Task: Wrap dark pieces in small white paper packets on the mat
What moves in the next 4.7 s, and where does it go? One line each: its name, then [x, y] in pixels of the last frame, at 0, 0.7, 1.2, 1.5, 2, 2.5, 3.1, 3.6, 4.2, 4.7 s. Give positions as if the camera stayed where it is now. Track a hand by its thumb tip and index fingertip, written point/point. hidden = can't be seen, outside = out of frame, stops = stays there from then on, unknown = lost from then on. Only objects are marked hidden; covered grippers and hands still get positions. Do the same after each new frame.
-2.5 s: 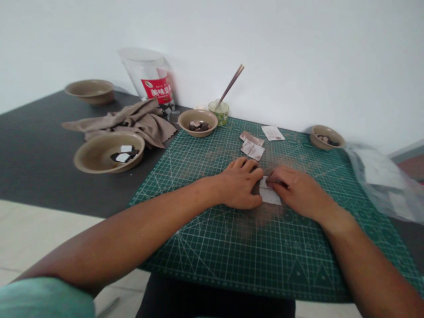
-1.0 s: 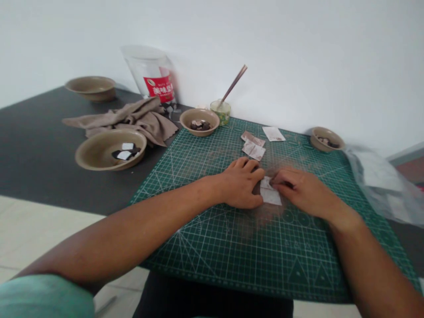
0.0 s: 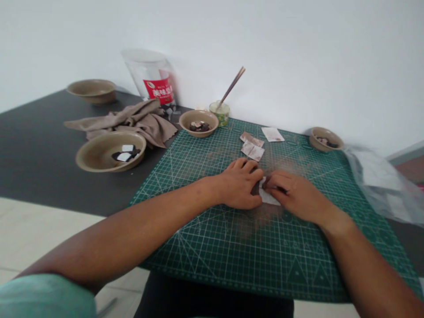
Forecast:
right hand: [274, 191]/[271, 195] [273, 192]/[271, 197] [276, 189]/[276, 195] [274, 189]/[273, 193] [275, 199]/[275, 204] [273, 193]/[271, 197] [276, 196]/[275, 201] [272, 193]/[272, 198] [276, 194]/[276, 200] [272, 195]/[270, 200]

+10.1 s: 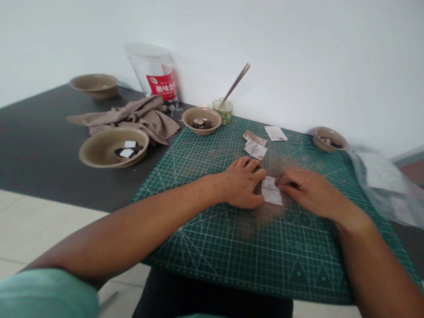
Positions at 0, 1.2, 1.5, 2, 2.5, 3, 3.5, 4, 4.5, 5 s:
small dark flat piece: hidden [279, 172] [288, 166] [285, 165] [283, 168] [285, 169] [287, 171] [286, 174] stops
left hand: [263, 199]/[263, 181] [270, 193]/[270, 176] [283, 179]/[279, 167] [281, 173]/[285, 163] [281, 175]/[288, 168] [290, 180]/[285, 171] [296, 183]/[290, 170] [301, 187]/[293, 177] [298, 170]/[291, 177] [298, 188]/[294, 176]
right hand: [280, 190]/[278, 195] [285, 176]/[286, 177] [294, 168]/[296, 173] [296, 165]/[291, 169] [292, 170]/[287, 169] [294, 171]/[289, 170] [295, 172]/[289, 170] [293, 176]/[291, 174] [294, 177]/[290, 174] [293, 177]/[294, 175]

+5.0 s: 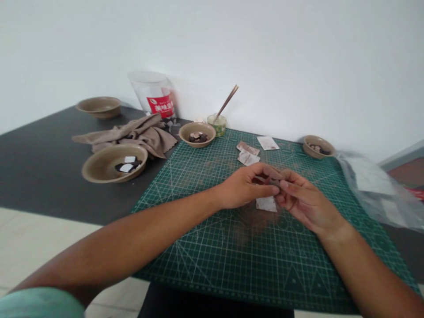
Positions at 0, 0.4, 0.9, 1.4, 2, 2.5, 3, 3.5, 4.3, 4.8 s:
small dark flat piece: [275, 183] [273, 184] [277, 179] [275, 183] [240, 231] [280, 177] [280, 172] [274, 175] [272, 176] [264, 166]
left hand: [283, 193]/[280, 182] [281, 195]/[280, 182] [281, 188]/[284, 177] [280, 186]/[279, 183] [266, 160]/[265, 162] [267, 164]/[268, 169] [274, 178]/[274, 168] [273, 181]/[277, 171] [272, 183]/[278, 172] [265, 174]/[267, 165]
right hand: [280, 183]/[282, 181] [281, 184]/[279, 179] [283, 183]/[283, 182] [279, 186]/[280, 184] [249, 236]/[241, 241] [282, 184]/[285, 182] [289, 172]/[289, 173] [282, 173]/[280, 175] [280, 176]/[276, 173] [271, 193]/[265, 176]

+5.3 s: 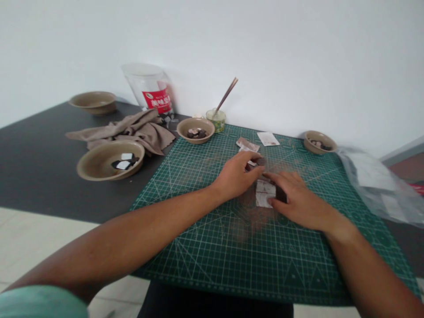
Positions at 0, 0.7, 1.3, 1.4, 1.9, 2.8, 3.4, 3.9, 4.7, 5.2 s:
creased, stained white paper: [266, 193] [264, 189] [276, 169] [275, 165] [235, 166] [228, 168] stops
small dark flat piece: [260, 163] [253, 154] [259, 156] [275, 176] [279, 222] [277, 215] [279, 213] [277, 211] [277, 211] [262, 158]
white paper square with a corner smudge: [268, 139] [268, 139] [268, 139] [268, 139] [268, 139] [266, 138] [281, 145] [289, 145] [288, 149] [283, 160]
left hand: [262, 169]/[262, 159] [256, 159]/[255, 156] [263, 164]/[262, 157] [274, 184]/[274, 174] [276, 228]/[274, 223] [273, 222]/[274, 216] [273, 222]/[274, 216] [273, 220]/[273, 214] [273, 220]/[272, 214] [265, 166]/[263, 160]
right hand: [271, 198]/[261, 176] [274, 194]/[260, 195] [278, 172]/[278, 157] [274, 171]/[274, 155] [241, 161]/[238, 143] [270, 138]/[269, 138] [289, 150]/[288, 151] [292, 153]/[295, 159] [290, 155]/[292, 160] [288, 173]/[293, 144]

